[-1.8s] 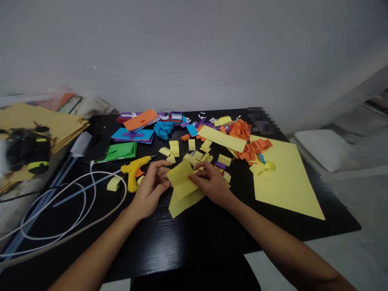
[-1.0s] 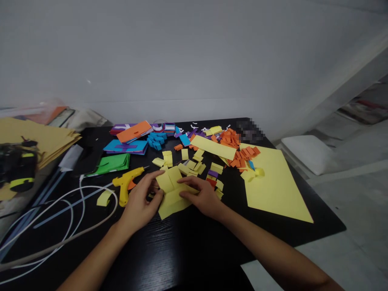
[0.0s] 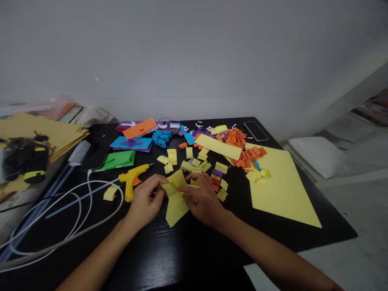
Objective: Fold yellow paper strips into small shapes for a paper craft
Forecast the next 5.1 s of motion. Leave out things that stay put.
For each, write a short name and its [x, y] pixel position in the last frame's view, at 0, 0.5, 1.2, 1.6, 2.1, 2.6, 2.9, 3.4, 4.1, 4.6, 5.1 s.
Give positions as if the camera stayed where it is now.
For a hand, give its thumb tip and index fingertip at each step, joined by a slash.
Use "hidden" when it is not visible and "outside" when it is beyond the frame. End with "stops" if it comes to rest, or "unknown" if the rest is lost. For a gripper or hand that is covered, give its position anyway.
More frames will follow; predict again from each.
creased yellow paper piece: [176, 196] [178, 199] [183, 190] [183, 187] [181, 185] [180, 183] [177, 185] [182, 193] [182, 195] stops
left hand: [161, 189]/[167, 188] [169, 187]/[171, 171] [176, 190]/[179, 193] [175, 188]/[177, 192] [177, 186]/[177, 185] [178, 189]/[176, 177] [174, 185]/[174, 181] [175, 187]/[177, 178] [175, 186]/[173, 193] [175, 187]/[167, 193] [177, 188]/[171, 185]
right hand: [187, 194]/[178, 190] [180, 195]/[183, 195] [183, 190]/[184, 194] [183, 193]/[180, 195] [184, 196]/[176, 194] [186, 197]/[176, 190] [189, 192]/[186, 187] [182, 193]/[184, 187] [178, 195]/[187, 188] [179, 194]/[188, 187] [179, 196]/[184, 187]

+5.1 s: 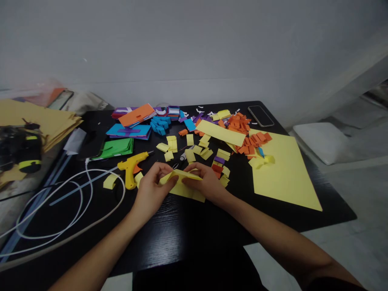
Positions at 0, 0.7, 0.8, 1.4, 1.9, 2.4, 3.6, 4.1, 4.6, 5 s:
left hand: [178, 175]/[171, 172] [181, 178]/[176, 175] [181, 178]/[177, 175] [176, 177]/[176, 174] [177, 177]/[175, 168] [181, 182]/[178, 167] [175, 186]/[173, 165] [173, 179]/[177, 175] [171, 182]/[179, 182] [170, 180]/[180, 181]
right hand: [180, 183]/[184, 174] [182, 179]/[182, 173] [181, 180]/[182, 175] [179, 187]/[180, 176] [180, 183]/[184, 172] [186, 175]/[185, 166] [181, 184]/[177, 175] [183, 188]/[182, 175] [185, 175]/[185, 178] [182, 182]/[183, 177]

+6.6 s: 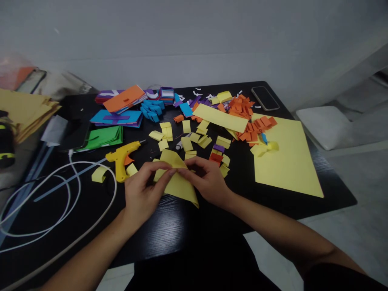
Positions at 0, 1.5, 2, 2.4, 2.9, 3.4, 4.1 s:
creased yellow paper piece: [176, 177] [180, 173] [178, 170] [178, 171] [177, 169] [181, 172] [181, 172]
left hand: [173, 172]/[169, 168] [177, 174]/[180, 172] [173, 172]/[175, 168] [171, 172]/[174, 168] [172, 172]/[174, 167] [176, 174]/[180, 170] [176, 174]/[180, 172]
right hand: [177, 173]/[179, 170] [180, 167]/[184, 168] stops

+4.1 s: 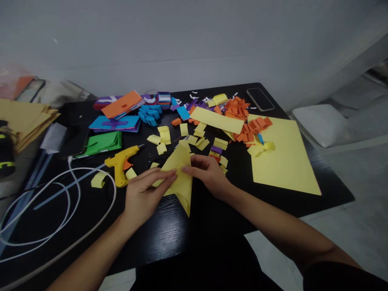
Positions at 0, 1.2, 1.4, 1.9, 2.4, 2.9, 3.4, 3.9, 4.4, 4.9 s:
creased yellow paper piece: [179, 175] [175, 171] [174, 170] [174, 170] [177, 168] [174, 185] [171, 186] [165, 176] [161, 171] [163, 170]
left hand: [175, 177]/[178, 174] [170, 172]/[173, 170] [170, 171]/[173, 169] [169, 172]/[172, 168] [164, 170]/[169, 160] [169, 178]/[159, 151] [169, 175]/[161, 162] [160, 165]/[149, 156] [159, 161]/[146, 149] [165, 162]/[167, 158]
right hand: [180, 169]/[179, 166] [180, 165]/[182, 168] [183, 161]/[183, 167] [181, 164]/[184, 166] [184, 159]/[183, 164] [178, 168]/[180, 173] [184, 161]/[182, 165] [179, 176]/[176, 170] [180, 179]/[178, 182] [182, 174]/[180, 177]

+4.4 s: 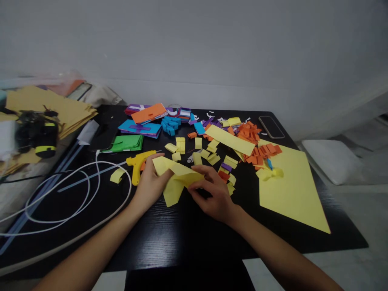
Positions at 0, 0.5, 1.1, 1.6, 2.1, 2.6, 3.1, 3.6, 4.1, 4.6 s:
creased yellow paper piece: [176, 177] [178, 176] [178, 176] [180, 177] [181, 178] [188, 201] [184, 189] [184, 198] [187, 191] [189, 196]
left hand: [175, 167]/[164, 155] [181, 170]/[181, 166] [184, 176]/[183, 167] [185, 180]/[185, 170] [184, 178]/[180, 168] [186, 196]/[188, 184] [182, 175]/[177, 165] [184, 182]/[182, 182] [181, 181]/[185, 182] [185, 184]/[183, 187]
right hand: [192, 188]/[190, 190] [195, 184]/[193, 186] [194, 189]/[192, 177] [188, 187]/[191, 175] [198, 183]/[191, 169] [191, 185]/[190, 165] [196, 188]/[194, 164] [187, 199]/[188, 188] [190, 186]/[193, 186] [196, 189]/[192, 187]

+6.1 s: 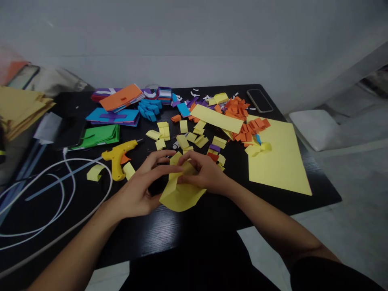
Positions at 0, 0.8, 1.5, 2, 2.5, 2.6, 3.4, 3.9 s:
creased yellow paper piece: [181, 186] [180, 188] [177, 192] [176, 182] [181, 178] [182, 180] [183, 168] [173, 175]
left hand: [171, 190]/[182, 172] [165, 192]/[180, 177] [163, 196]/[176, 177] [163, 175]/[166, 168] [170, 168]/[174, 170] [173, 170]/[176, 172] [165, 172]/[173, 156] [164, 176]/[169, 160]
right hand: [175, 182]/[179, 166] [179, 187]/[174, 174] [180, 191]/[171, 174] [176, 181]/[176, 170] [175, 173]/[182, 165] [177, 172]/[182, 165] [184, 159]/[186, 151] [181, 166]/[175, 165]

